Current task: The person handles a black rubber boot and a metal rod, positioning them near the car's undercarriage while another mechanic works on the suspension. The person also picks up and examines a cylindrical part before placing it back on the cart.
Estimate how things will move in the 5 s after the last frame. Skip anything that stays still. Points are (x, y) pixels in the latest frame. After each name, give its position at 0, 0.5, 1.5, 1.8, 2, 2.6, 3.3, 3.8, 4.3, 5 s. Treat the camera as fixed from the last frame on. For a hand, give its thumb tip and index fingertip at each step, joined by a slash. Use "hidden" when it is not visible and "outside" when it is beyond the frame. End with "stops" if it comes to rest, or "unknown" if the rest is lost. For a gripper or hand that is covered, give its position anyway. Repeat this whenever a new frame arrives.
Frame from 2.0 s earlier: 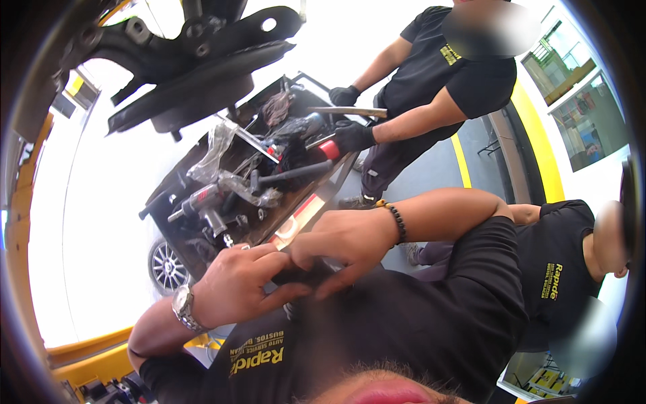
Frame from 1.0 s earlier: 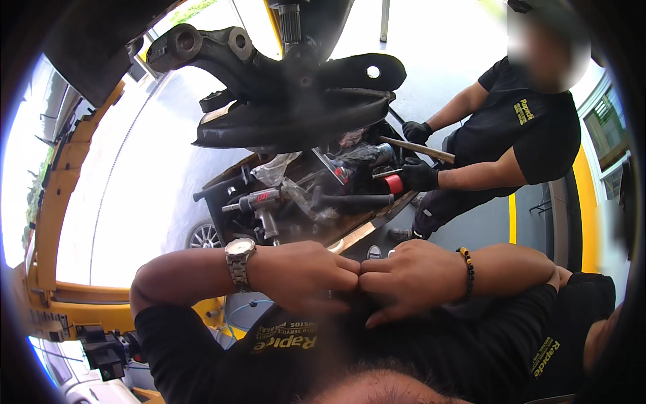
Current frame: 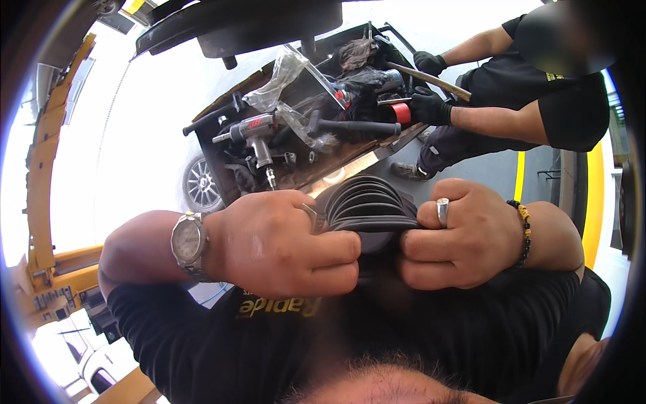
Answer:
black ribbed rubber CV boot: (369, 214) (366, 186) (368, 190) (358, 169) (353, 170) (344, 180) (340, 192) (350, 168) (357, 164) (323, 163)
left hand: (321, 258)/(325, 262) (346, 240)/(347, 232) (314, 221)/(313, 167) (350, 197)/(354, 135) (346, 178)/(357, 150) (333, 189)/(337, 152) (334, 176)/(345, 149) (332, 150)/(336, 112) (333, 131)/(350, 120) (290, 131)/(302, 131)
right hand: (424, 266)/(419, 263) (397, 240)/(394, 236) (399, 199)/(405, 182) (385, 156)/(384, 144) (383, 137)/(378, 126) (341, 183)/(342, 140) (381, 138)/(363, 109) (393, 186)/(372, 153) (373, 200)/(359, 148) (338, 197)/(325, 139)

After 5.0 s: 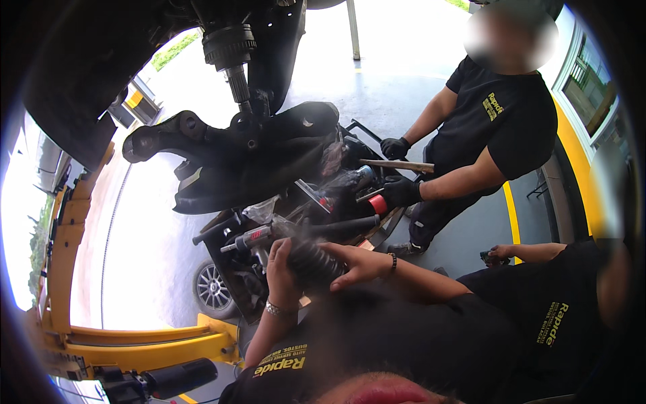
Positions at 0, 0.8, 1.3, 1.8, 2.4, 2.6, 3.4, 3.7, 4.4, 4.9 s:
black ribbed rubber CV boot: (315, 265) (358, 183) (299, 56) (276, 64) (277, 76) (272, 70) (410, 117) (417, 166) (360, 265) (353, 243)
left hand: (285, 243)/(295, 241) (313, 265)/(315, 246) (307, 268)/(309, 255) (289, 284)/(292, 272) (314, 278)/(316, 266) (316, 279)/(318, 268) (306, 282)/(307, 271) (322, 283)/(310, 257) (365, 264)/(356, 237) (348, 243)/(337, 217)
right hand: (330, 289)/(313, 245) (367, 200)/(379, 167) (327, 73)/(321, 45) (309, 68)/(296, 52) (303, 77)/(296, 63) (298, 66)/(300, 41) (436, 125)/(436, 93) (425, 183)/(440, 132) (359, 286)/(374, 225) (346, 261)/(363, 203)

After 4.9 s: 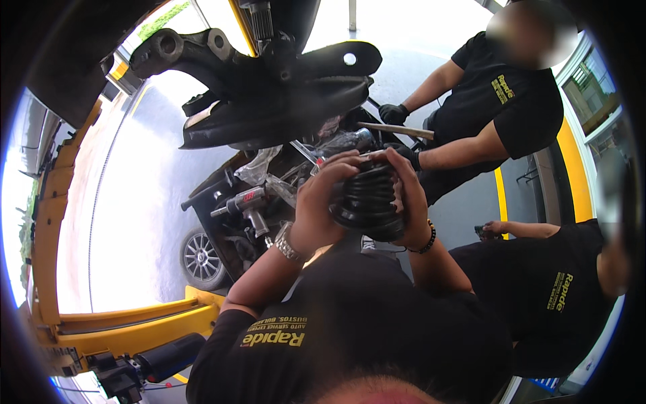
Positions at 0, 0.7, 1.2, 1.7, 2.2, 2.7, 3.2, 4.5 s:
black ribbed rubber CV boot: (368, 197) (352, 198) (350, 207) (353, 269) (343, 265) (339, 229) (327, 229) (328, 241)
left hand: (361, 198)/(353, 168) (359, 207)/(337, 172) (350, 213)/(342, 177) (331, 298)/(347, 235) (320, 294)/(330, 256) (324, 256)/(325, 246) (317, 263)/(310, 269) (330, 246)/(323, 219)
right hand: (359, 217)/(383, 154) (358, 209)/(361, 165) (368, 208)/(352, 177) (391, 274)/(347, 228) (372, 265)/(336, 234) (355, 240)/(339, 222) (341, 245)/(338, 249) (333, 207)/(331, 201)

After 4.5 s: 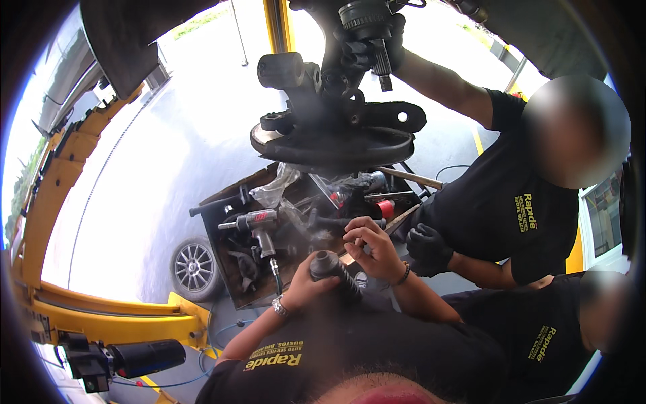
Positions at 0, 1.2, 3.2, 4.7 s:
black ribbed rubber CV boot: (334, 276) (283, 255) (465, 114) (465, 114)
left hand: (338, 282)/(334, 255) (254, 242)/(286, 229) (266, 217)/(271, 217) (217, 227)/(203, 224)
right hand: (349, 246)/(348, 240) (307, 303)/(310, 246) (379, 244)/(367, 251) (360, 316)/(363, 312)

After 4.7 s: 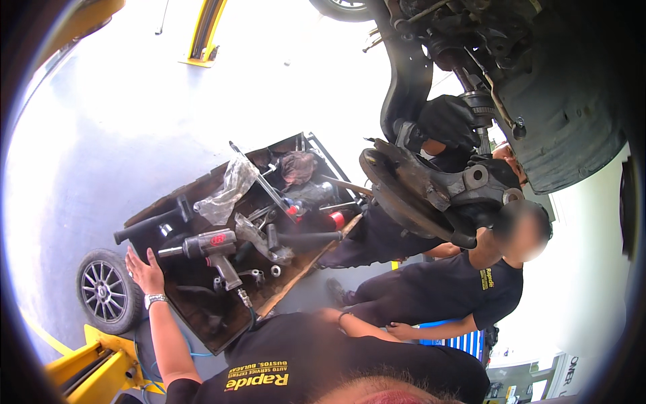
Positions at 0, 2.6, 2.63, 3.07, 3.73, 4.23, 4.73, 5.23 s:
right hand: (312, 319)/(311, 314) (316, 304)/(313, 291) (318, 304)/(315, 291) (309, 296)/(306, 283) (311, 298)/(308, 297) (311, 294)/(308, 290) (313, 300)/(310, 299) (311, 295)/(309, 294)

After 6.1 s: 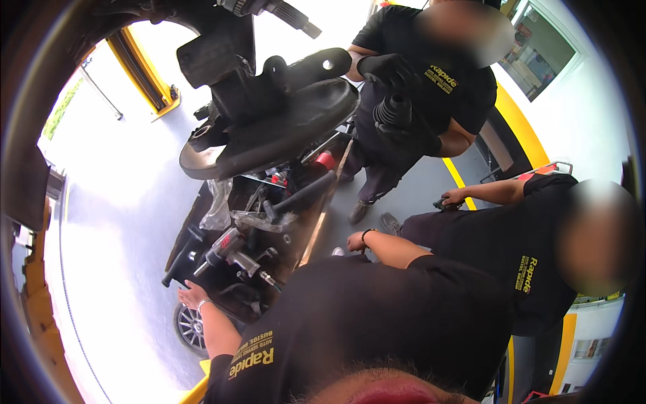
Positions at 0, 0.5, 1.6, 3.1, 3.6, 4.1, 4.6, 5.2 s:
left hand: (185, 280)/(178, 289) (186, 281)/(178, 291) (208, 294)/(194, 306) (210, 296)/(201, 309) (216, 296)/(203, 307) stops
right hand: (351, 251)/(353, 252) (352, 251)/(355, 251) (425, 336)/(413, 342) (359, 240)/(363, 238) (365, 250)/(366, 247) (346, 249)/(348, 248) (347, 240)/(350, 237) (354, 240)/(355, 238)

